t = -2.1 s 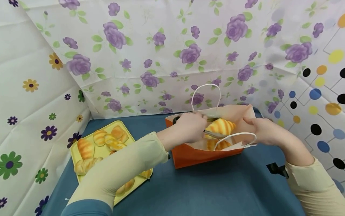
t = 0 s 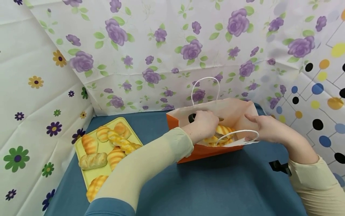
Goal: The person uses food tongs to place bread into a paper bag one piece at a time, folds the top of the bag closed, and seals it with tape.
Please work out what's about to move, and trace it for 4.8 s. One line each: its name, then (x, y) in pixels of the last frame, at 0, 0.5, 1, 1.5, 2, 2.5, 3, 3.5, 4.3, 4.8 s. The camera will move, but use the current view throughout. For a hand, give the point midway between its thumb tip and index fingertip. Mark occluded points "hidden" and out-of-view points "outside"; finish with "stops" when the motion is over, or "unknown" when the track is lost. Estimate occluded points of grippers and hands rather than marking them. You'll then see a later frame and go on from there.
metal food tongs with black handle: (215, 127) (213, 125) (196, 118) (155, 130) (119, 157) (87, 168) (85, 172) (89, 163) (81, 151) (84, 153)
left hand: (209, 127) (207, 127) (196, 119) (152, 132) (117, 158) (84, 170) (81, 175) (85, 166) (83, 155) (88, 161)

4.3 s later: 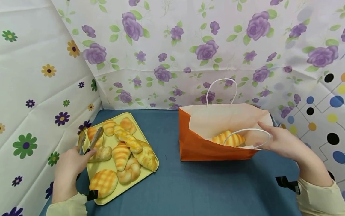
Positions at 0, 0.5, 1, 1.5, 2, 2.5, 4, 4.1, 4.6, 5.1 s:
metal food tongs with black handle: (88, 144) (91, 147) (93, 145) (93, 145) (90, 146) (87, 140) (141, 131) (145, 130) (167, 120) (198, 114)
orange-striped bread wedge: (95, 135) (95, 135) (95, 135) (98, 134) (95, 133) (92, 125) (157, 115) (161, 114) (194, 105) (225, 114)
left hand: (89, 149) (94, 155) (95, 152) (94, 151) (91, 148) (84, 142) (137, 134) (139, 133) (164, 122) (196, 115)

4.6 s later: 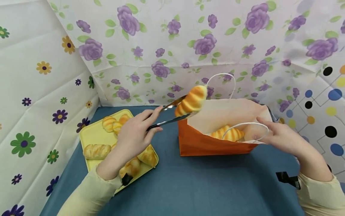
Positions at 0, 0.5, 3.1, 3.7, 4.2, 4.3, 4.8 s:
metal food tongs with black handle: (165, 117) (197, 110) (199, 117) (205, 117) (198, 116) (195, 116) (183, 116)
orange-striped bread wedge: (192, 101) (224, 110) hidden hidden hidden hidden hidden
left hand: (163, 119) (195, 111) (200, 122) (200, 115) (199, 115) (197, 115) (178, 116)

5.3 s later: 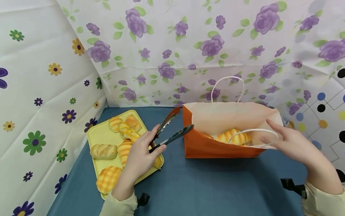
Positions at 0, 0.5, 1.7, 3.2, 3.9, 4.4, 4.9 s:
metal food tongs with black handle: (168, 131) (132, 142) (98, 172) (97, 185) (96, 183) (96, 182) (92, 179)
left hand: (162, 134) (128, 145) (91, 173) (97, 186) (96, 186) (96, 184) (94, 178)

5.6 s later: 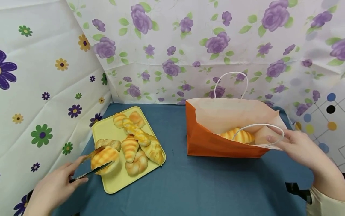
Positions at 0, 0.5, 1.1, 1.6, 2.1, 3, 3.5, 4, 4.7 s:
metal food tongs with black handle: (89, 166) (103, 141) (162, 110) (193, 104) (209, 117) (204, 119) (204, 118) (208, 120) (203, 113)
round crosshatched bun: (105, 160) (125, 135) (190, 108) (219, 108) (216, 125) (210, 135) (210, 135) (206, 132) (206, 132)
left hand: (90, 165) (104, 141) (161, 107) (197, 105) (204, 115) (202, 121) (203, 121) (202, 121) (204, 114)

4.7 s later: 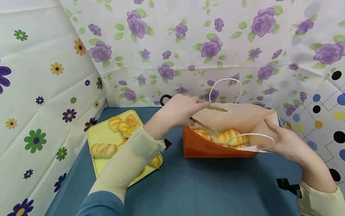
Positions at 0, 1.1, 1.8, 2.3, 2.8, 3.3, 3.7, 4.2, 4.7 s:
metal food tongs with black handle: (198, 115) (171, 122) (152, 140) (136, 145) (120, 152) (91, 153) (88, 156) (84, 159) (83, 154)
left hand: (199, 116) (169, 123) (152, 142) (136, 146) (118, 154) (96, 151) (92, 154) (90, 157) (86, 151)

